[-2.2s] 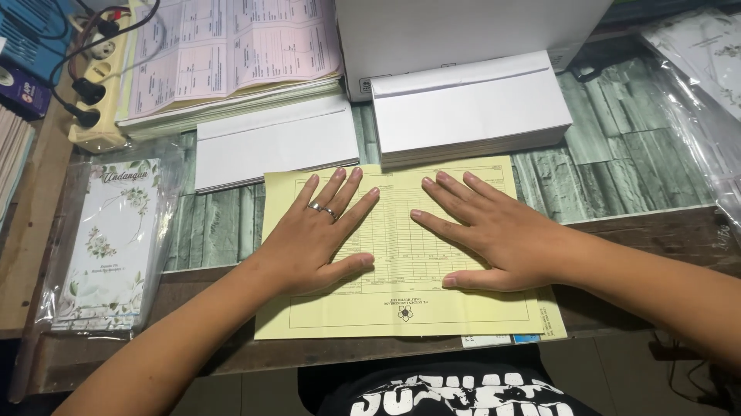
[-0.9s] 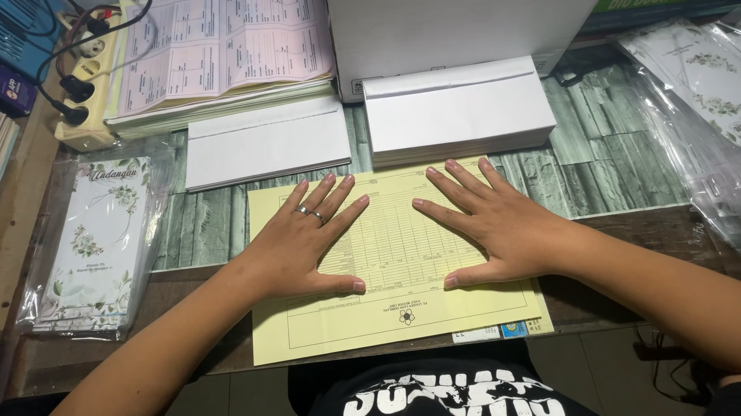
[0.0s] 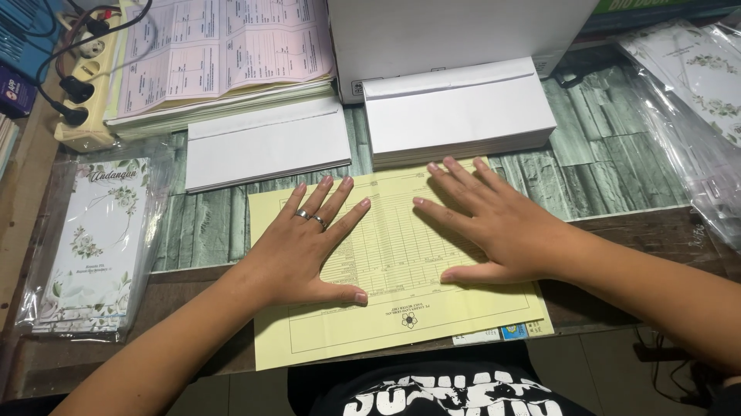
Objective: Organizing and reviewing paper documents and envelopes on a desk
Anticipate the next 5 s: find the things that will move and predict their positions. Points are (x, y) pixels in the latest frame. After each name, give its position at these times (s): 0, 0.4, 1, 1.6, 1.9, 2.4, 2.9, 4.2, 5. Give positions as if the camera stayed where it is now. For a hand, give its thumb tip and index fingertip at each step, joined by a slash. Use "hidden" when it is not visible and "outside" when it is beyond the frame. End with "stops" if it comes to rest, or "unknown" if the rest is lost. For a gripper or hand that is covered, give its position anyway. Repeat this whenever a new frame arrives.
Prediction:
left hand: (367, 303)/(370, 202) (354, 325)/(369, 207) (332, 333)/(351, 196) (342, 278)/(350, 188) (329, 223)/(345, 183) (330, 220)/(344, 185) (321, 211)/(344, 184) (325, 216)/(345, 184) (334, 298)/(349, 188)
right hand: (442, 284)/(411, 202) (446, 283)/(416, 201) (449, 300)/(407, 210) (454, 291)/(412, 204) stops

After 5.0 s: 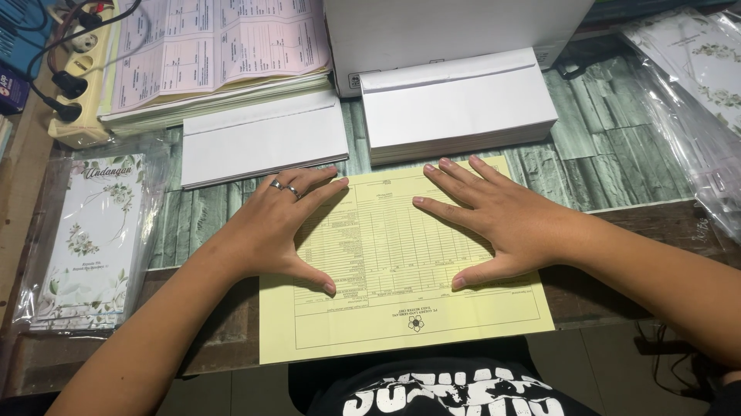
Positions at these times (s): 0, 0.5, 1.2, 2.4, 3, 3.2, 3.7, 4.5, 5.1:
left hand: (331, 294)/(346, 183) (334, 271)/(342, 180) (331, 228)/(341, 182) (330, 280)/(344, 185) (313, 216)/(340, 186) (331, 237)/(344, 187) (335, 243)/(345, 191) (331, 286)/(346, 190) (336, 260)/(339, 176)

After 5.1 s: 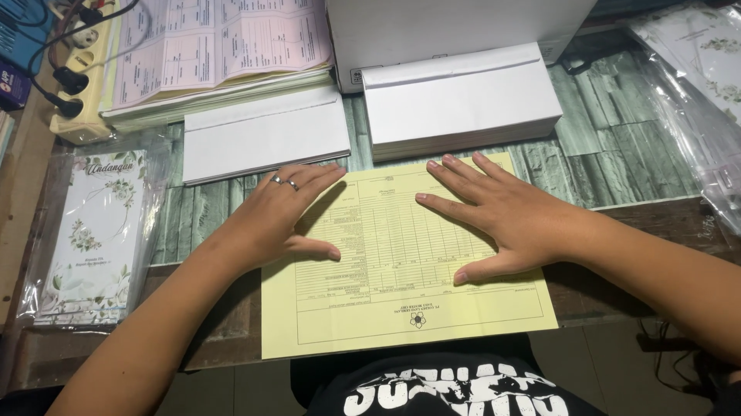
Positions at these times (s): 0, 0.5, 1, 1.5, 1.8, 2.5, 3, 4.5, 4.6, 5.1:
yellow printed form: (401, 250) (402, 246) (395, 264) (398, 275) (385, 275) (221, 69) (143, 71) (218, 21) stops
left hand: (339, 255)/(342, 170) (343, 284)/(352, 183) (329, 273)/(317, 188) (346, 266)/(324, 205) (330, 281)/(322, 192) (174, 8)/(163, 1) (186, 61)/(175, 28) (258, 76)/(235, 25) (257, 75)/(232, 22) (244, 79)/(217, 28)
right hand: (456, 281)/(417, 194) (455, 263)/(421, 188) (464, 215)/(471, 164) (458, 217)/(481, 189) (466, 216)/(465, 197) (460, 198)/(451, 181) (455, 199)/(448, 190) (453, 207)/(445, 200) stops

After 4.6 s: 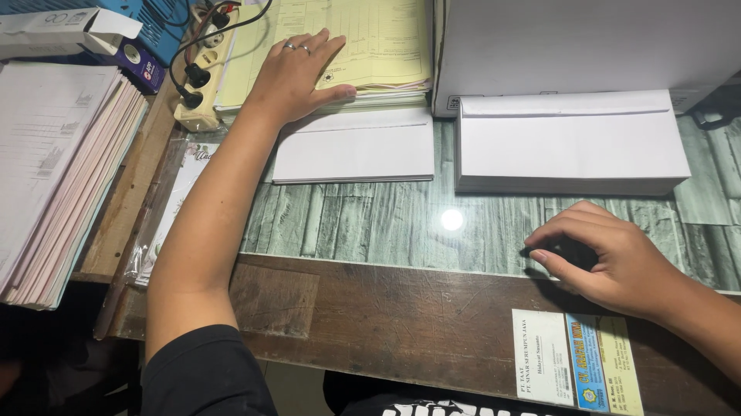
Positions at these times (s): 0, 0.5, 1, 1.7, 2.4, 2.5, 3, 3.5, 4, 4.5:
yellow printed form: (332, 38) (332, 35) (328, 31) (324, 36) (327, 30) (330, 17) (332, 41) stops
left hand: (355, 93)/(341, 40) (341, 93)/(328, 46) (331, 68)/(310, 62) (347, 80)/(334, 75) (340, 56)/(351, 77) (344, 57)/(344, 73) (353, 92)/(363, 74) (370, 91)/(365, 42) (364, 90)/(351, 36) (364, 88)/(353, 60)

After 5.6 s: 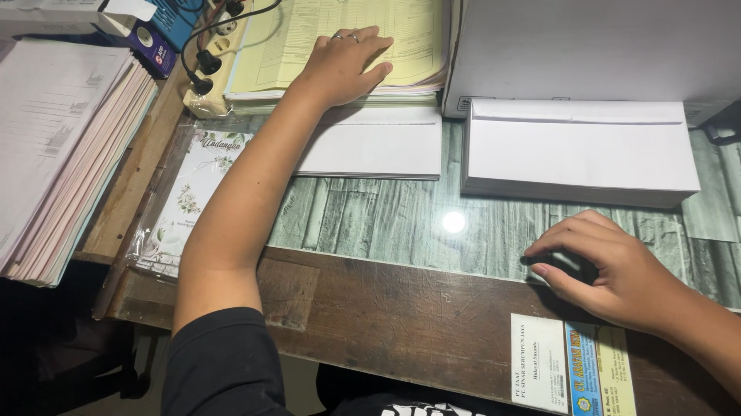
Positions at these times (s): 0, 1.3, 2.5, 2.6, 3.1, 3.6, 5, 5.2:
left hand: (387, 66)/(389, 42) (381, 76)/(390, 31) (288, 67)/(308, 56) (267, 78)/(288, 67) (353, 50)/(360, 31) (361, 76)/(366, 45) (388, 81)/(379, 85) (387, 47)/(385, 57)
right hand: (538, 272)/(527, 259) (539, 279)/(526, 266) (543, 287)/(530, 269) stops

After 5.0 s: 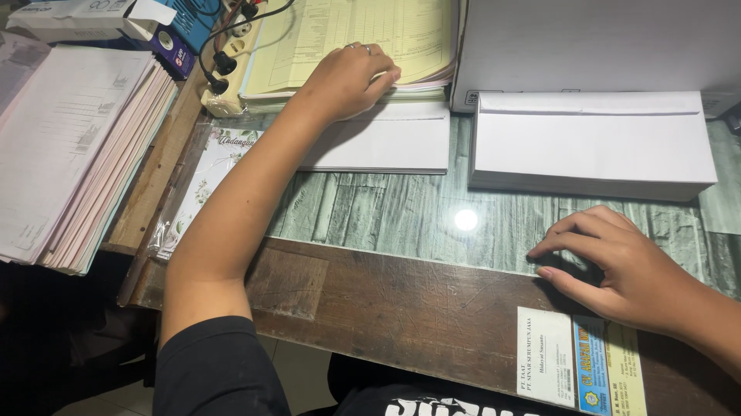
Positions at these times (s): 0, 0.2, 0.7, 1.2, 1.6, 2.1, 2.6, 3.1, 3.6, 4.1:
white envelope: (373, 138) (373, 138) (373, 138) (373, 138) (373, 138) (373, 138) (373, 138) (368, 122) (413, 244) (420, 276)
left hand: (395, 77)/(387, 81) (394, 44)/(393, 54) (409, 33)/(402, 21) (331, 50)/(330, 25) (354, 56)/(349, 16) (448, 307)/(480, 241) (358, 173)/(348, 150) (321, 134)/(333, 136) (419, 274)/(404, 265) (397, 255)/(405, 225)
right hand: (546, 278)/(533, 260) (546, 278)/(533, 261) (547, 279)/(534, 261) (544, 277)/(532, 259) (544, 279)/(532, 260) (523, 309)/(504, 238) (499, 274)/(501, 234) (505, 271)/(501, 232) (500, 298)/(492, 249) (488, 324)/(486, 295)

